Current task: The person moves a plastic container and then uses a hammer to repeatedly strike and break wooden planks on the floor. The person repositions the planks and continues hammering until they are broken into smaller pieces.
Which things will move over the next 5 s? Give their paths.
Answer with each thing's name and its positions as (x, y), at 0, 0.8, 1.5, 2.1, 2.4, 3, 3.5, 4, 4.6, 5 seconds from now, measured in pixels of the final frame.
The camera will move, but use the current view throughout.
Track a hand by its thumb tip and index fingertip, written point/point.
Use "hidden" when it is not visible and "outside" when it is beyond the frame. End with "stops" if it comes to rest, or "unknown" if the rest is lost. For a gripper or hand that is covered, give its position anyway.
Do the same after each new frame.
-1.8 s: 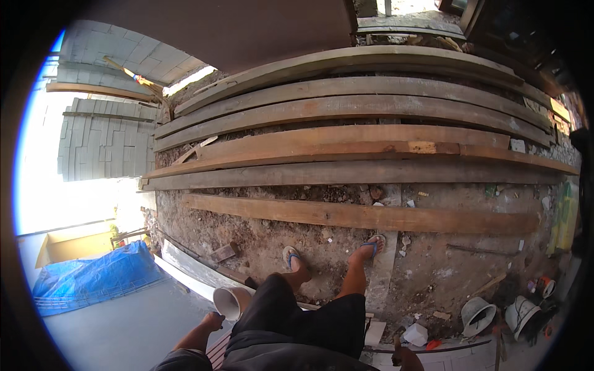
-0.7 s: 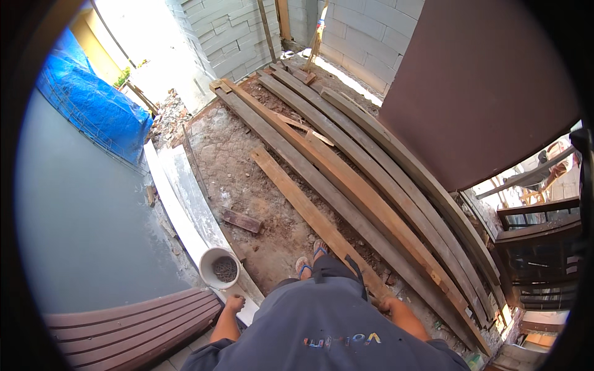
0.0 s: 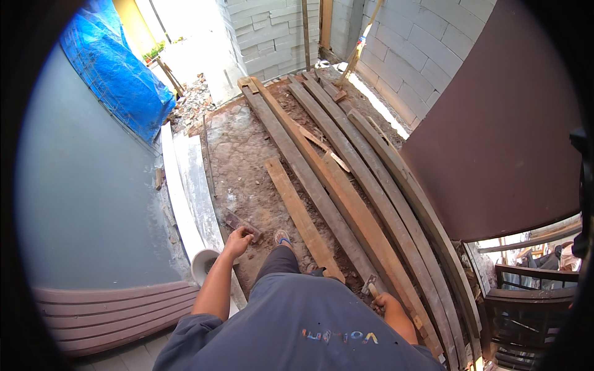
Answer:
hammer with wooden handle: (372, 288) (345, 242) (301, 172) (280, 101) (290, 45) (328, 54) (345, 55) (333, 44) (299, 51) (276, 70)
left hand: (251, 237)/(250, 234) (213, 217)/(214, 218) (187, 182)/(187, 185) (195, 133)/(196, 136) (205, 100)/(206, 102) (222, 98)/(222, 101) (251, 86)/(247, 91) (284, 84)/(282, 91) (292, 49)/(297, 52) (304, 66)/(309, 65)
right hand: (371, 303)/(373, 307) (346, 251)/(348, 252) (302, 183)/(306, 184) (281, 106)/(281, 108) (277, 52)/(286, 56) (321, 58)/(324, 58) (352, 53)/(354, 55) (339, 41)/(342, 43) (307, 47)/(309, 47) (283, 65)/(284, 64)

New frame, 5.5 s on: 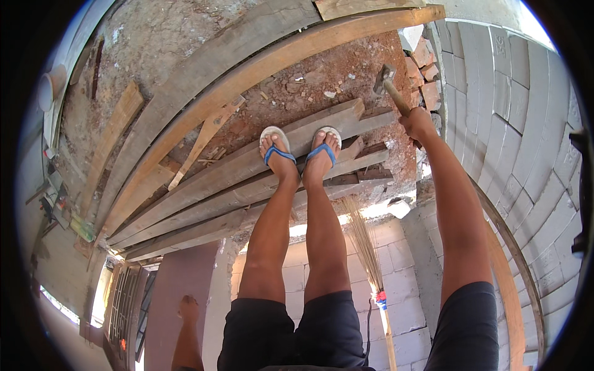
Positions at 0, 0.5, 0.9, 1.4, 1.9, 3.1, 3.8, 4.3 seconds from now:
hammer with wooden handle: (394, 95) (389, 96) (384, 102) (387, 103) (391, 95) (380, 107) (376, 116) (403, 199)
left hand: (190, 295)/(194, 301) (205, 297)/(208, 303) (205, 298)/(208, 304) (208, 301)/(212, 308) (210, 302)/(213, 308) (218, 303)/(220, 309) (210, 301)/(212, 306) (202, 285)/(203, 288)
right hand: (401, 120)/(409, 127) (408, 124)/(408, 126) (400, 133)/(405, 131) (399, 132)/(404, 137) (401, 117)/(406, 111) (398, 127)/(401, 120) (388, 150)/(391, 145) (386, 234)/(390, 233)

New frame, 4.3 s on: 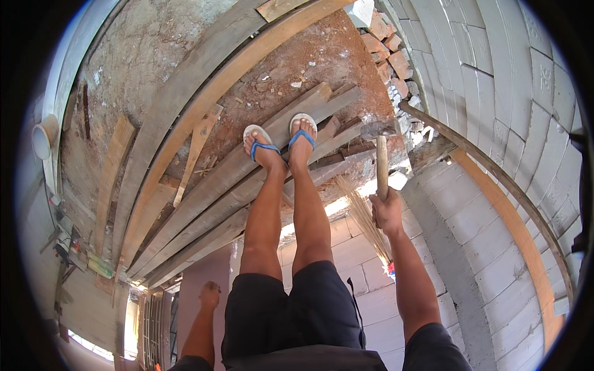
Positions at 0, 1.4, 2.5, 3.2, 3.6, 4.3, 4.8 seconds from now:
hammer with wooden handle: (381, 160) (326, 118) (353, 126) (350, 119) (347, 120) (357, 134) (364, 132)
left hand: (216, 285)/(218, 288) (269, 112)/(263, 115) stops
right hand: (373, 198)/(377, 196) (342, 129)/(350, 125) (357, 142)/(360, 140) (354, 138)/(360, 141) (356, 135)/(363, 136) (354, 152)/(360, 147) (356, 150)/(363, 151)

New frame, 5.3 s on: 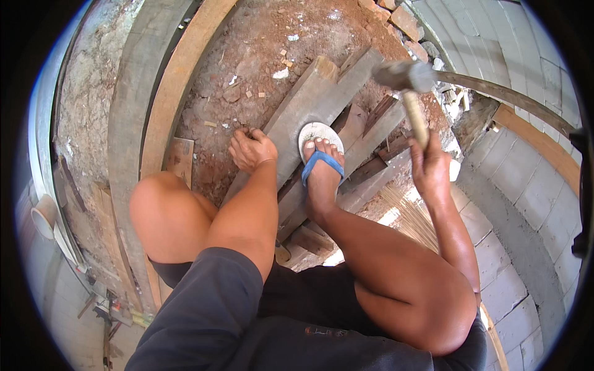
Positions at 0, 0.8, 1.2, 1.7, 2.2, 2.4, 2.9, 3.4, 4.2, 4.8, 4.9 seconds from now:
hammer with wooden handle: (413, 108) (391, 137) (408, 123) (383, 130) (407, 116) (417, 101) (365, 112) (421, 144) (400, 146) (434, 143) (398, 146)
right hand: (409, 143)/(419, 139) (401, 159)/(412, 144) (399, 150)/(411, 146) (398, 153)/(409, 153) (408, 149)/(419, 148) (422, 143)/(432, 130) (387, 151)/(406, 145) (410, 165)/(408, 172) (395, 164)/(395, 168) (409, 162)/(407, 164) (393, 162)/(394, 165)

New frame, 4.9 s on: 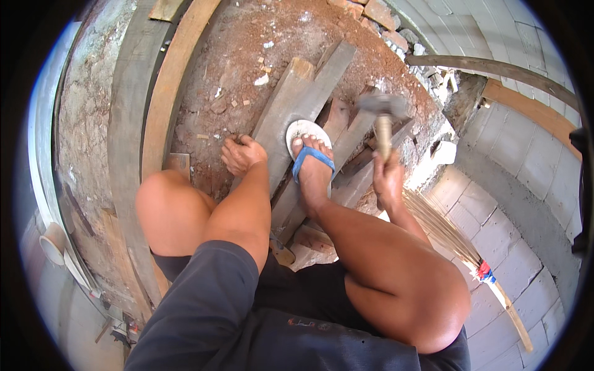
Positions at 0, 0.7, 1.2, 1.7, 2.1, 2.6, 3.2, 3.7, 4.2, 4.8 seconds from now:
hammer with wooden handle: (383, 132) (389, 148) (374, 172) (381, 167) (392, 160) (435, 85) (409, 97) (412, 92) (419, 114) (424, 102)
right hand: (381, 148)/(382, 151) (370, 173)/(376, 169) (367, 204)/(371, 201) (375, 199)/(379, 194) (386, 188)/(391, 183) (436, 118)/(445, 120) (422, 116)/(426, 116) (419, 118)/(429, 119) (427, 129)/(428, 131) (436, 126)/(439, 127)

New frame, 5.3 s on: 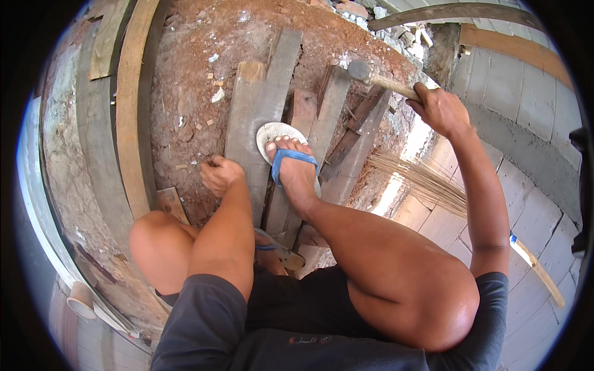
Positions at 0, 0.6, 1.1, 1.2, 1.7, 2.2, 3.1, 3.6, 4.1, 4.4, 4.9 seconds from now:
hammer with wooden handle: (385, 83) (407, 115) (422, 144) (421, 144) (417, 144) (417, 144) (417, 144) (417, 144) (417, 144) (417, 144) (410, 139)
wooden plank with nailed strip: (353, 148) (353, 148) (353, 148) (353, 148) (357, 157) (355, 155) (346, 152) (346, 151) (358, 161) stops
left hand: (214, 159)/(209, 162) (214, 159)/(210, 161) (211, 157)/(204, 162) (211, 157)/(203, 162) (205, 157)/(196, 163) (204, 159)/(195, 165) (206, 162)/(195, 169) (206, 161)/(197, 168) (203, 161)/(194, 166) stops
right hand: (410, 101)/(423, 98) (398, 133)/(404, 142) (411, 137)/(426, 137) (397, 118)/(414, 116) (356, 112)/(377, 113) (362, 110)/(382, 110) (367, 89)/(366, 90) (370, 84)/(364, 87) (388, 92)/(381, 95) (426, 128)/(422, 131) (373, 150)/(375, 154)

